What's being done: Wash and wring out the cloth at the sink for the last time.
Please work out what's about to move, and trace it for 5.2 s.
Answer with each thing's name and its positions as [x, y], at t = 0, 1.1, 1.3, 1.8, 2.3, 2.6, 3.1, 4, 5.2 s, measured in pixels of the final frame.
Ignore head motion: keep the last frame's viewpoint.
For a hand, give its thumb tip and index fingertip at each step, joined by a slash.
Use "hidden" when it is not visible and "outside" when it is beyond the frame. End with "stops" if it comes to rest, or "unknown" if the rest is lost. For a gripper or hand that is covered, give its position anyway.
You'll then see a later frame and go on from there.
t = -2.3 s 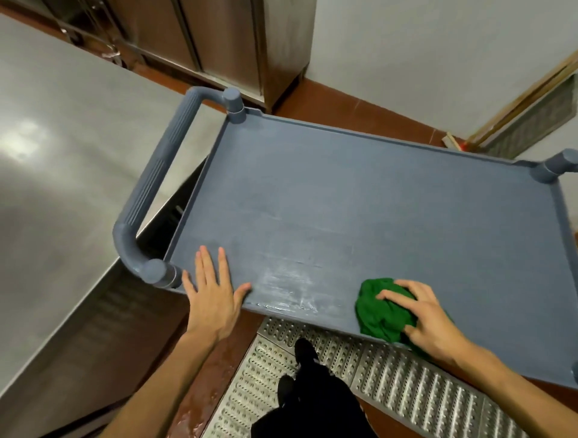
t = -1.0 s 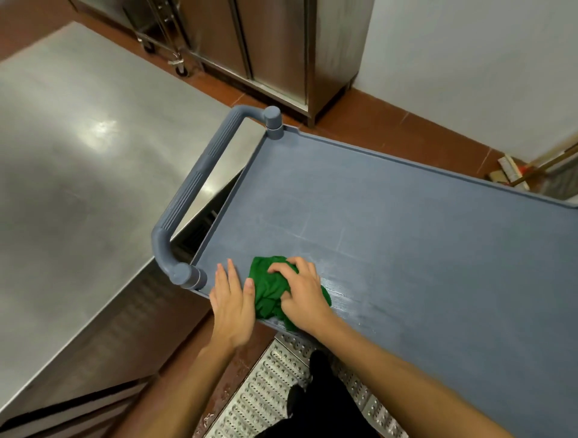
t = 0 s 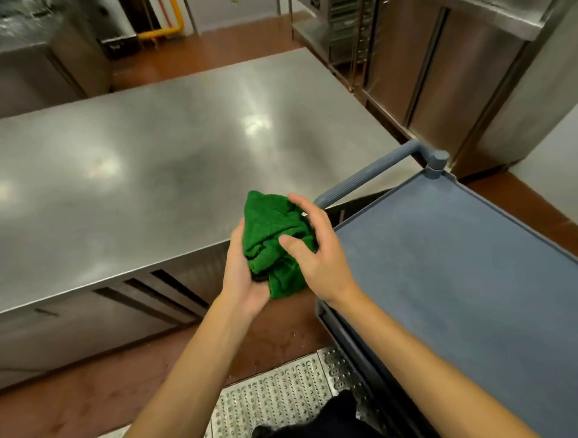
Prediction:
green cloth: [275, 242] outside outside outside outside outside outside outside outside
left hand: [253, 218]/[285, 220] outside outside outside outside outside outside outside outside
right hand: [283, 236]/[287, 200] outside outside outside outside outside outside outside outside

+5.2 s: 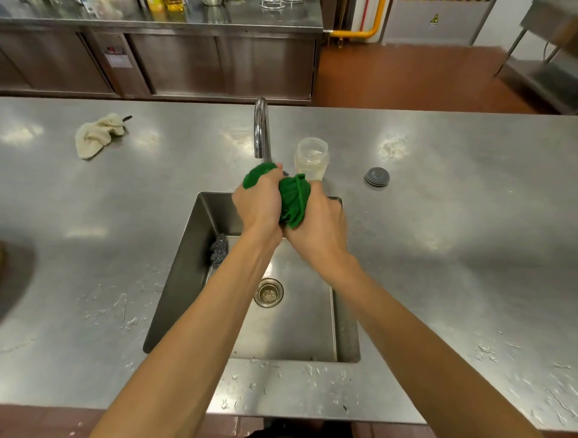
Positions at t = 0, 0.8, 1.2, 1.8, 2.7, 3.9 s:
green cloth: [287, 194] [293, 210] [278, 238] [264, 184] [291, 245] [308, 207]
left hand: [284, 179]/[284, 169] [289, 191]/[292, 184] [245, 228]/[250, 234] [272, 253]/[234, 234] [280, 172]/[292, 183] [291, 202]/[308, 197]
right hand: [286, 212]/[304, 190] [275, 243]/[276, 228] [294, 190]/[299, 208] [280, 74]/[276, 115] [279, 265]/[293, 214] [318, 239]/[301, 194]

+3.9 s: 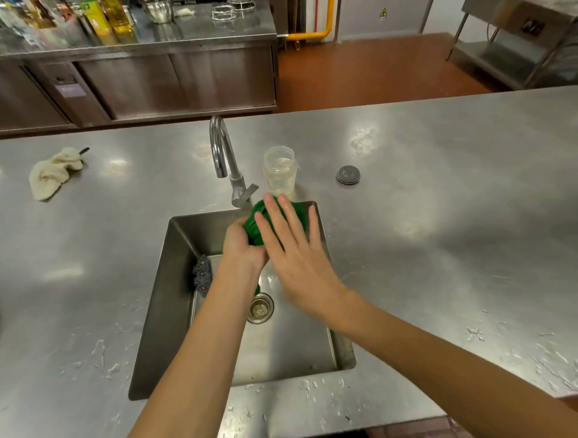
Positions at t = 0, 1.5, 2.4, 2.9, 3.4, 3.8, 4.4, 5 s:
green cloth: [275, 223] [251, 241] [268, 250] [269, 266] [240, 253] [236, 219] [242, 237] [253, 230]
left hand: [258, 219]/[274, 212] [290, 274]/[286, 262] [270, 276]/[263, 260] [265, 258]/[268, 263] [247, 232]/[250, 236] [250, 222]/[246, 211] [246, 229]/[240, 225] [251, 222]/[248, 218]
right hand: [289, 256]/[265, 212] [256, 224]/[255, 228] [300, 255]/[278, 217] [298, 248]/[286, 237] [275, 262]/[263, 243] [255, 263]/[261, 259] [253, 265]/[262, 220] [265, 246]/[275, 231]

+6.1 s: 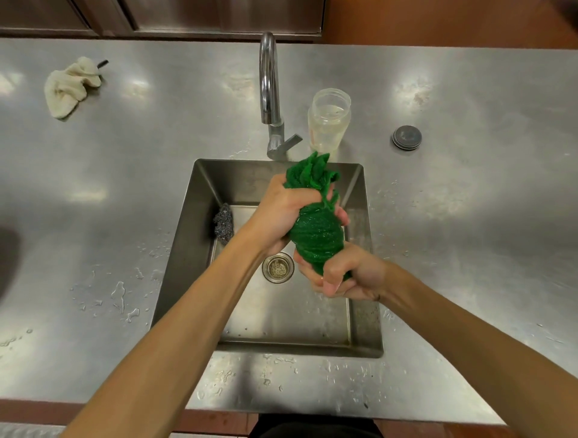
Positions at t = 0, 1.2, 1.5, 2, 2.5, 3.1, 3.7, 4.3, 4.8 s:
green cloth: [316, 221] [443, 261] [522, 278] outside [515, 303] [538, 299] [563, 227] outside outside
left hand: [326, 208]/[328, 201] [418, 189]/[455, 199] [445, 183]/[471, 196] [551, 137]/[520, 171] [461, 232]/[433, 204] [525, 294]/[517, 306] [512, 157]/[509, 175] unknown
right hand: [323, 293]/[311, 268] [529, 251]/[516, 240] outside outside outside [565, 366]/outside outside unknown

